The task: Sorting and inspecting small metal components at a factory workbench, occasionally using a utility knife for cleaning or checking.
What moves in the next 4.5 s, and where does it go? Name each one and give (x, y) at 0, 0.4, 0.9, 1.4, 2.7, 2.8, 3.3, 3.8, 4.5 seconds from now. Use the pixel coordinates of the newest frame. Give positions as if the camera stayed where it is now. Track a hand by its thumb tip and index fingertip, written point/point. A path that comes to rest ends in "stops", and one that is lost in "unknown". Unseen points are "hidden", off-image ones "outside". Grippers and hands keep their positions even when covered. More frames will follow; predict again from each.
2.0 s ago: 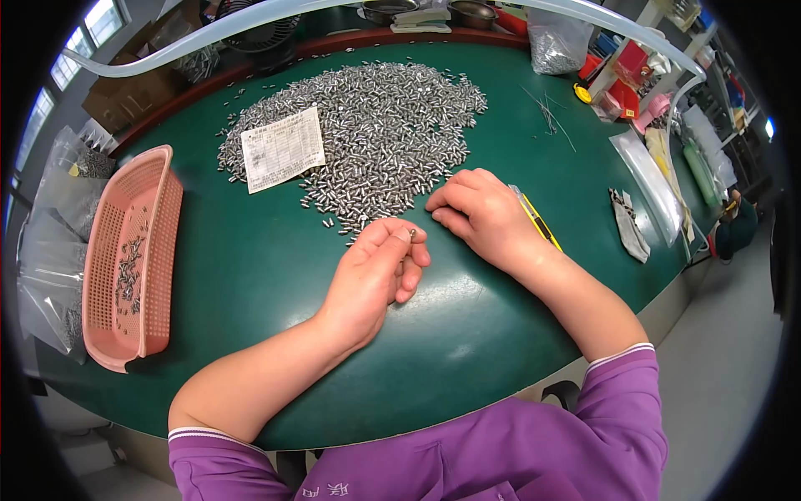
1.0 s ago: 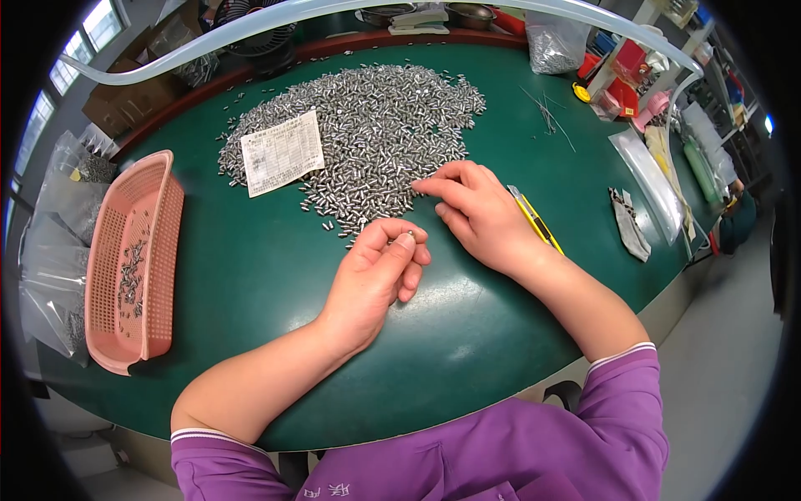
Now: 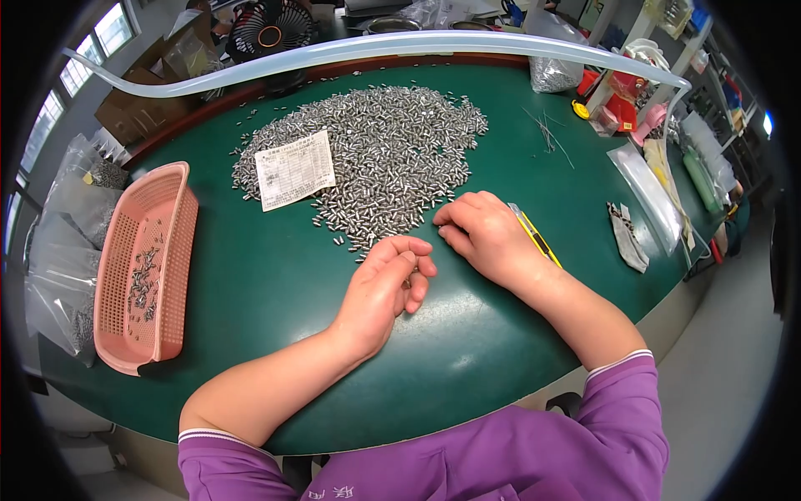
handful of small metal pins: (407, 284) (406, 289) hidden hidden hidden (408, 280) (408, 274) (391, 264) (408, 288)
left hand: (410, 253)/(427, 247) (415, 253)/(427, 250) (414, 253)/(427, 250) (414, 249)/(426, 249) (417, 248)/(427, 254) (411, 245)/(425, 254) (403, 242)/(422, 248) (378, 239)/(399, 238) (416, 249)/(427, 250)
right hand: (449, 231)/(446, 221) (451, 232)/(447, 224) (447, 229)/(445, 219) (436, 241)/(426, 229) (436, 249)/(426, 230) (441, 236)/(423, 214) (435, 246)/(427, 230) (430, 265)/(423, 253) (440, 231)/(426, 214)

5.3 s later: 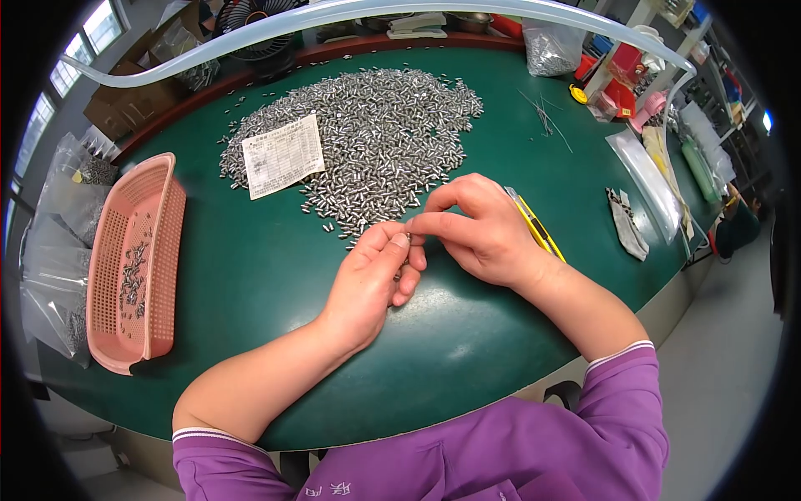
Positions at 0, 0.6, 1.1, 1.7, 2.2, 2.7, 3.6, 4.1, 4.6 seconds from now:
yellow utility knife: (536, 224) (536, 224) (536, 224) (536, 224) (560, 254) (577, 277) (538, 368) (509, 369) (506, 367)
small silver metal pin: (408, 235) (409, 234) (410, 233) (411, 234) (423, 240) (436, 266) (450, 314) (454, 326) (454, 329)
left hand: (402, 231)/(417, 239) (402, 234)/(416, 237) (403, 234)/(416, 234) (404, 235)/(417, 233) (417, 240)/(427, 243) (428, 268)/(429, 266) (442, 322)/(442, 310) (446, 332)/(438, 323) (447, 334)/(437, 329)
right hand: (443, 229)/(417, 223) (442, 222)/(422, 212) (442, 213)/(432, 202) (436, 214)/(434, 206) (476, 175)/(473, 159) (575, 289)/(582, 275) (530, 389)/(539, 350) (510, 394)/(510, 355) (509, 394)/(508, 355)

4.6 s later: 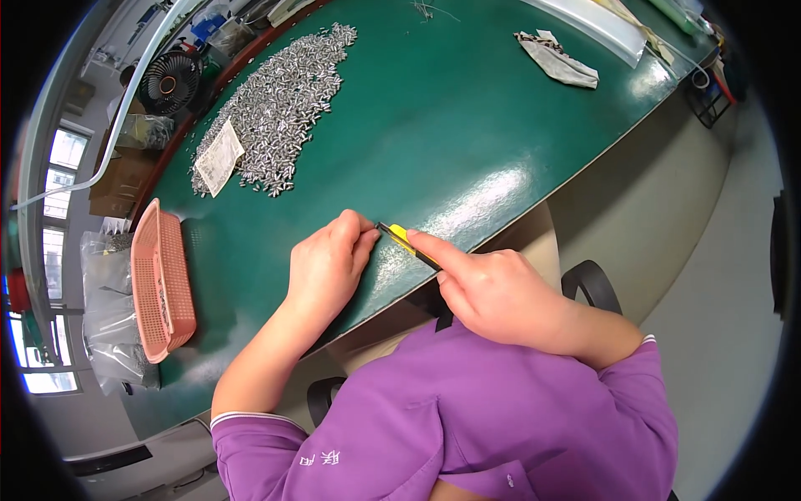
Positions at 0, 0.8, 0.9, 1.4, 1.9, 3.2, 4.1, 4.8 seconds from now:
yellow utility knife: (411, 245) (421, 204) (435, 150) (403, 120) (378, 98) stops
handful of small metal pins: hidden hidden hidden (288, 213) (298, 196) (304, 205) stops
small silver metal pin: (378, 228) (366, 219) (337, 197) (294, 178) hidden hidden hidden hidden
left hand: (372, 234)/(360, 232) (358, 220)/(353, 216) (330, 199)/(335, 201) (289, 175)/(293, 183) (294, 173)/(298, 176) (302, 182)/(314, 171) (296, 174)/(312, 173) (302, 176)/(313, 172)
right hand: (450, 279)/(419, 233) (473, 246)/(438, 197) (493, 200)/(454, 150) (389, 123)/(364, 102) (340, 116)/(316, 113) (349, 125)/(346, 119) (347, 137)/(340, 130) (317, 159)/(311, 154)

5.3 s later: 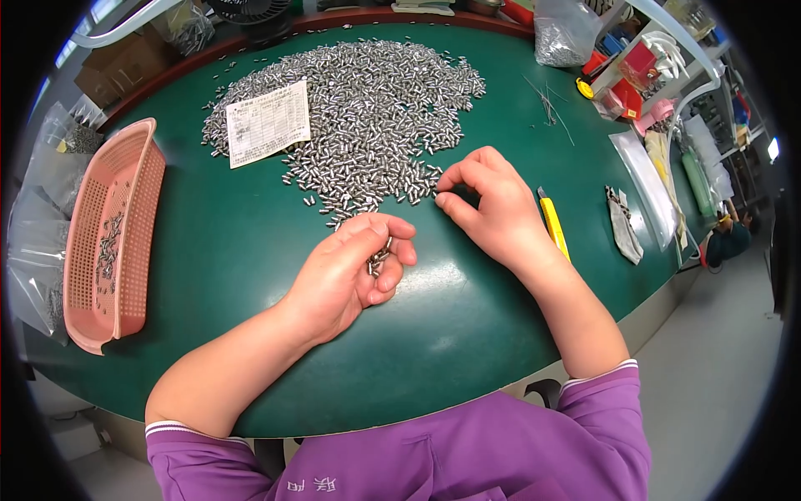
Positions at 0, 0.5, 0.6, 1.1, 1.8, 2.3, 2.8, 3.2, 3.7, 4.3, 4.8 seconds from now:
handful of small metal pins: (379, 258) (378, 274) (378, 272) (379, 262) (379, 264) (379, 265) (380, 273) (380, 276) (381, 265) (381, 272) (378, 272)
left hand: (383, 222)/(407, 232) (392, 226)/(404, 229) (399, 231)/(405, 232) (384, 220)/(403, 235) (398, 234)/(404, 231) (387, 226)/(409, 231) (395, 229)/(405, 232) (399, 233)/(404, 236) (387, 226)/(404, 239) (396, 235)/(408, 230) (394, 229)/(403, 234)
right hand: (447, 197)/(451, 189) (427, 219)/(429, 209) (420, 233)/(421, 220) (428, 213)/(427, 200) (417, 222)/(412, 216) (454, 183)/(455, 174) (426, 218)/(428, 208) (414, 239)/(412, 227) (444, 195)/(445, 185) (428, 212)/(429, 204) (434, 202)/(430, 189)

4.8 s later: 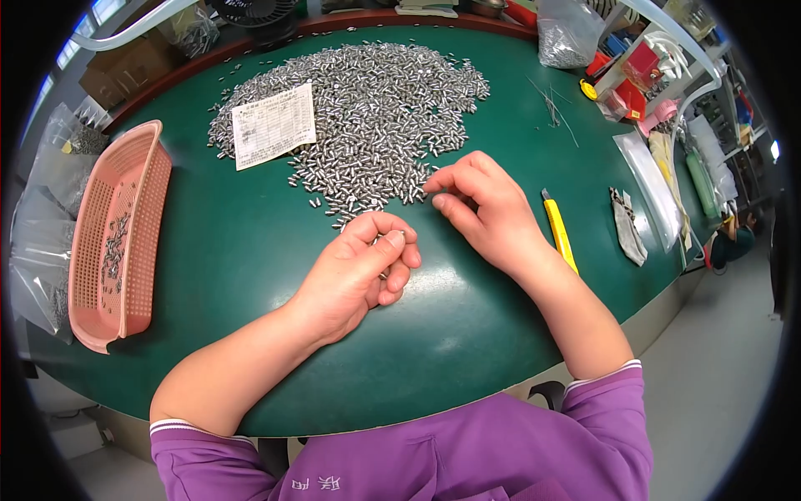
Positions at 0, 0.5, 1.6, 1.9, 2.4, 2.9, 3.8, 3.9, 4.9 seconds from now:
handful of small metal pins: (383, 273) (386, 262) (387, 268) (386, 277) (387, 266) (377, 242) (386, 273) (385, 274) (384, 254)
left hand: (398, 230)/(408, 236) (386, 223)/(412, 233) (398, 229)/(410, 233) (406, 235)/(414, 237) (396, 226)/(413, 238) (400, 230)/(407, 228) (394, 224)/(410, 234) (396, 225)/(410, 234) (386, 220)/(408, 229)
right hand: (439, 203)/(435, 191) (442, 202)/(440, 190) (439, 231)/(439, 220) (416, 239)/(412, 229) (431, 213)/(428, 198) (415, 227)/(409, 219) (417, 229)/(423, 220) (415, 234)/(419, 224) (422, 223)/(423, 209)

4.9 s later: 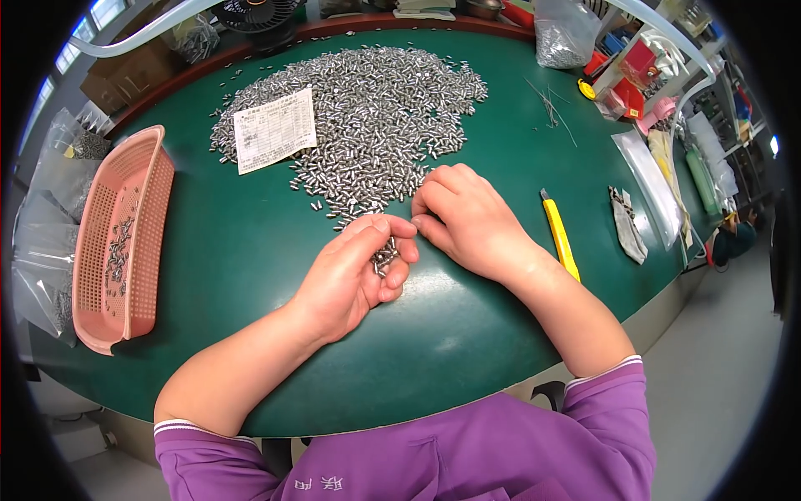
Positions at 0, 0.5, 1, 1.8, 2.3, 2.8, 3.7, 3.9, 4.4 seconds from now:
handful of small metal pins: (384, 256) (382, 272) (385, 257) (383, 275) (386, 260) (386, 256) (380, 272) stops
right hand: (421, 224)/(422, 211) (423, 222)/(422, 211) (445, 191)/(443, 181) (419, 233)/(417, 221) (446, 198)/(445, 187) (435, 201)/(435, 190) (426, 209)/(422, 201) (451, 185)/(451, 177) (431, 211)/(430, 200)

